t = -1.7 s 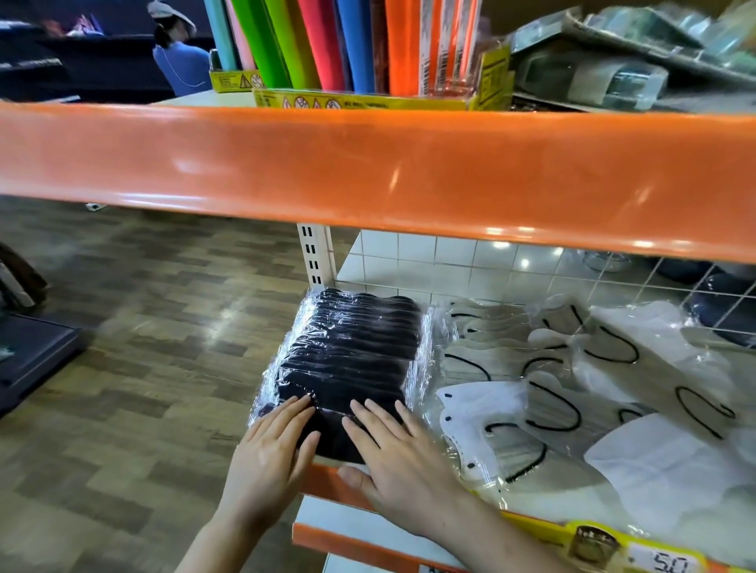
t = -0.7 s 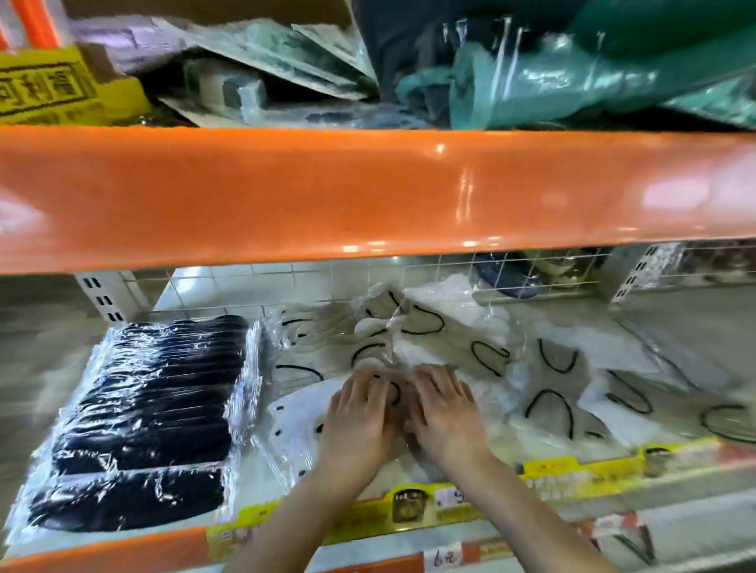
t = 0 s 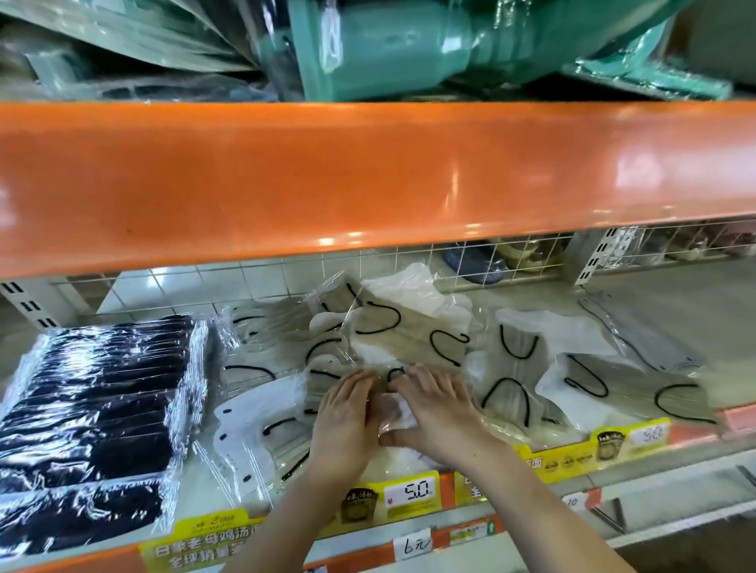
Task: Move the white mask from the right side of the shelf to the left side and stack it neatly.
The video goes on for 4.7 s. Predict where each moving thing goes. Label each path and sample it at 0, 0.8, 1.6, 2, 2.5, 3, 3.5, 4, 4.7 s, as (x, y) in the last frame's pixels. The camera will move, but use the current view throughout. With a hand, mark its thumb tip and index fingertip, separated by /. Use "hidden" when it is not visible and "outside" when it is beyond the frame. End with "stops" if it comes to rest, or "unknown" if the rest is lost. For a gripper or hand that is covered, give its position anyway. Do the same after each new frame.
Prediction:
white wrapped face mask: (404, 413) (450, 360) (380, 382) (415, 390) stops
wrapped white mask with black loops: (410, 333) (410, 333) (401, 322) (427, 327) (454, 337) (477, 335) stops
crinkled wrapped white mask with black loops: (337, 298) (337, 298) (337, 298) (337, 298) (337, 298) (379, 312) (394, 329) (393, 316) (392, 312)
left hand: (380, 402)/(379, 381) (399, 395)/(389, 357) (324, 379)/(322, 352) (346, 384)/(335, 355) (327, 339)/(308, 304) (323, 358)/(354, 331) (344, 375)/(362, 360) (324, 367)/(322, 337) (308, 353)/(309, 330)
right hand: (376, 438)/(388, 380) (465, 329)/(420, 325) (435, 350)/(431, 327) (338, 346)/(346, 303) (372, 341)/(382, 317) (371, 340)/(398, 295) (420, 353)/(417, 324) (418, 338)/(423, 310) (413, 348)/(432, 305)

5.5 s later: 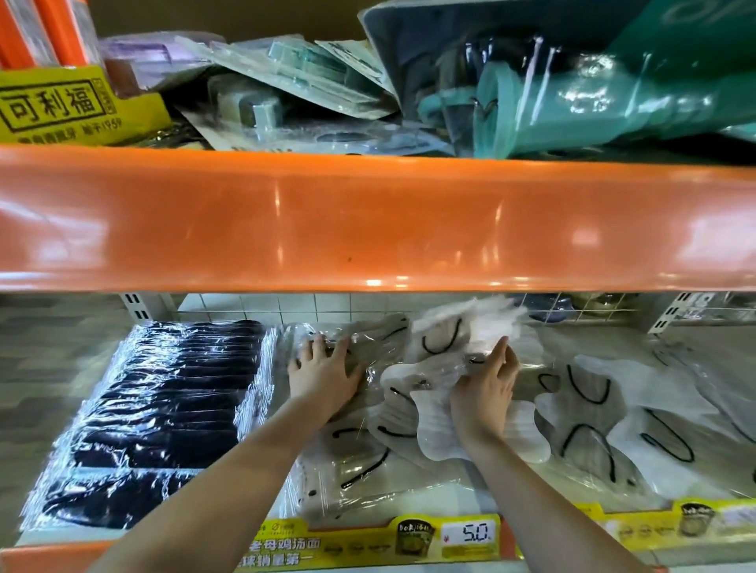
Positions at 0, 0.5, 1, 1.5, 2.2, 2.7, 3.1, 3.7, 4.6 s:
white wrapped face mask: (480, 425) (504, 428) (615, 427) stops
crinkled wrapped white mask with black loops: (444, 333) (454, 320) (483, 320) stops
wrapped white mask with black loops: hidden hidden (406, 414) (416, 401) (481, 399) (491, 409) (501, 412) (457, 388) (355, 384)
left hand: (363, 361)/(346, 332) (397, 385)/(417, 344) (380, 388)/(372, 386) (398, 382)/(399, 363) (415, 406)/(416, 354) (485, 425)/(461, 402) (471, 404)/(469, 410) (401, 403)/(397, 400) (335, 408)/(349, 375)
right hand: (476, 382)/(506, 338) (476, 357)/(483, 345) (409, 414)/(439, 359) (423, 406)/(456, 367) (529, 367)/(527, 364) (509, 420)/(500, 397) (513, 443)/(502, 387) (516, 403)/(505, 392) (390, 380)/(406, 332)

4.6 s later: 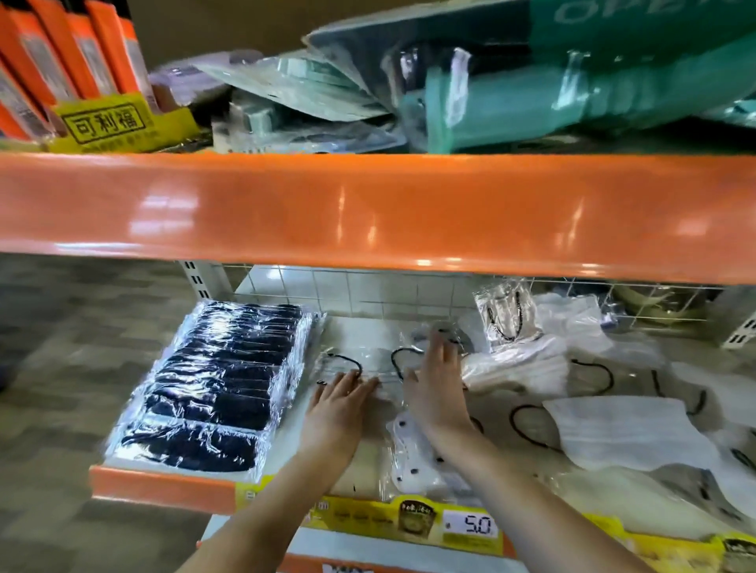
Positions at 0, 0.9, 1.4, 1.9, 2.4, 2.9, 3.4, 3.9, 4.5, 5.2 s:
wrapped white mask with black loops: (373, 369) (355, 335) (368, 338) (365, 339) (364, 334) (379, 343) stops
wrapped white mask with black loops: hidden hidden hidden hidden hidden (477, 450) (484, 450) (501, 394) (449, 388) (412, 363)
left hand: (357, 390)/(373, 361) (352, 354)/(353, 337) (369, 355)/(363, 345) (366, 360)/(363, 339) (379, 358)/(371, 335) (469, 435)/(470, 414) (473, 431)/(461, 400) (475, 404)/(475, 393) (427, 384)/(438, 391) (396, 391)/(403, 389)
right hand: (408, 369)/(428, 324) (396, 358)/(425, 326) (436, 355)/(453, 327) (377, 362)/(392, 338) (394, 360)/(397, 341) (486, 438)/(471, 403) (484, 432)/(495, 423) (507, 343)/(529, 358) (495, 375)/(490, 371) (439, 445)/(438, 391)

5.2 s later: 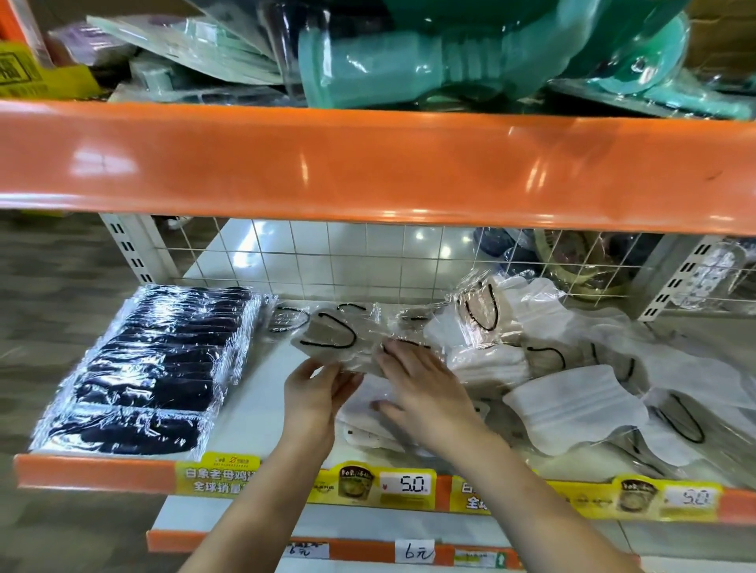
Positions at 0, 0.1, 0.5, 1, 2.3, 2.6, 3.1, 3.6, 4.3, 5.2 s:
wrapped white mask with black loops: (358, 339) (358, 351) (361, 330) (313, 310) (320, 313) stops
wrapped white mask with black loops: (384, 413) (384, 413) (384, 413) (384, 413) (384, 413) (384, 413) (394, 411) (404, 413) (428, 375) (414, 350)
left hand: (339, 366)/(345, 363) (348, 359)/(354, 358) (337, 354)/(339, 328) (294, 317)/(316, 306) (323, 325)/(305, 304) (359, 326)/(367, 310) (461, 404)/(451, 382) (467, 455)/(461, 376) (410, 344)/(418, 354) (358, 324)/(380, 337)
right hand: (380, 414)/(382, 364) (410, 398)/(385, 354) (406, 358)/(393, 339) (359, 333)/(345, 295) (335, 341)/(340, 316) (374, 353)/(366, 331) (469, 407)/(460, 383) (485, 434)/(481, 382) (493, 395)/(500, 400) (455, 343)/(453, 350)

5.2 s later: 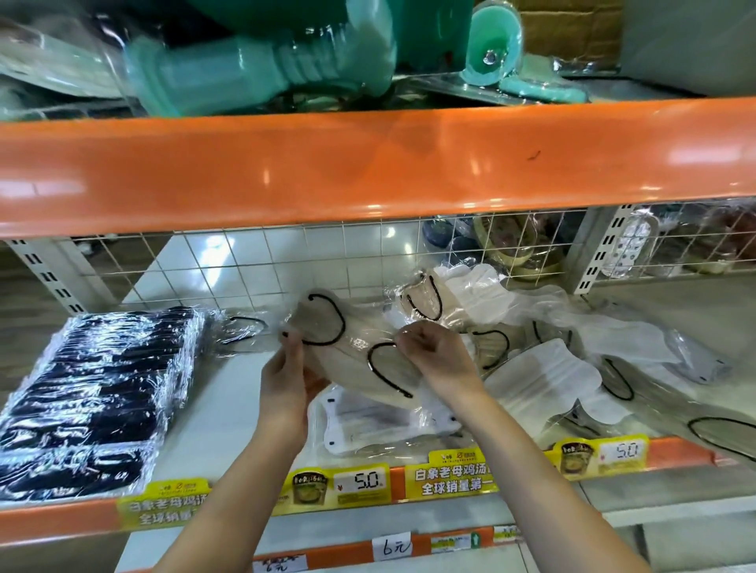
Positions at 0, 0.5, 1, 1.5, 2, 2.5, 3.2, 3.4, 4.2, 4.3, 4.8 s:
wrapped white mask with black loops: (354, 348) (309, 357) (264, 331) (274, 333) (274, 333) (274, 331) stops
wrapped white mask with black loops: (387, 419) (387, 419) (387, 419) (387, 419) (387, 419) (387, 419) (387, 419) (387, 419) (383, 398) (385, 400) (384, 379)
left hand: (296, 329)/(321, 339) (274, 381)/(281, 378) (245, 356)/(245, 324) (230, 343)/(253, 329) (242, 349)/(245, 321) (263, 346)/(251, 323) (310, 358)/(321, 339) (347, 380)/(353, 353) (384, 420)/(366, 388) (372, 425)/(361, 402) (327, 393)/(334, 392)
right hand: (395, 336)/(394, 343) (343, 415)/(326, 371) (322, 348)/(296, 332) (315, 347)/(299, 339) (309, 340)/(295, 318) (279, 351)/(297, 322) (330, 359)/(327, 342) (361, 373)/(357, 358) (399, 434)/(413, 402) (406, 432)/(413, 405) (462, 386)/(448, 376)

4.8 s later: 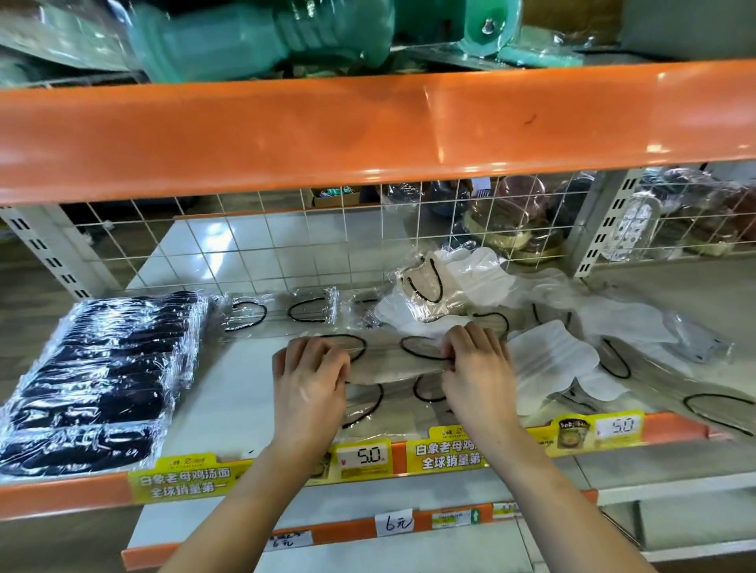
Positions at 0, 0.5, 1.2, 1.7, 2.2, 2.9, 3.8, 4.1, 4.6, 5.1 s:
wrapped white mask with black loops: (385, 356) (383, 362) (360, 358) (304, 330) (282, 309) (274, 315) stops
wrapped white mask with black loops: (398, 402) (398, 402) (398, 402) (398, 402) (398, 402) (398, 402) (391, 394) (397, 392) (388, 396) (379, 358)
left hand: (330, 371)/(337, 371) (280, 341)/(307, 343) (309, 353)/(295, 319) (289, 341)/(291, 338) (256, 316)/(276, 297) (273, 328)/(268, 297) (389, 383)/(378, 352) (394, 413)/(374, 376) (346, 363)/(346, 366) (324, 349)/(312, 329)
right hand: (462, 365)/(448, 355) (459, 384)/(443, 362) (413, 378)/(388, 349) (338, 348)/(327, 331) (316, 330)/(301, 295) (277, 329)/(305, 302) (395, 367)/(394, 367) (403, 398)/(410, 374) (401, 384)/(418, 377) (442, 340)/(443, 341)

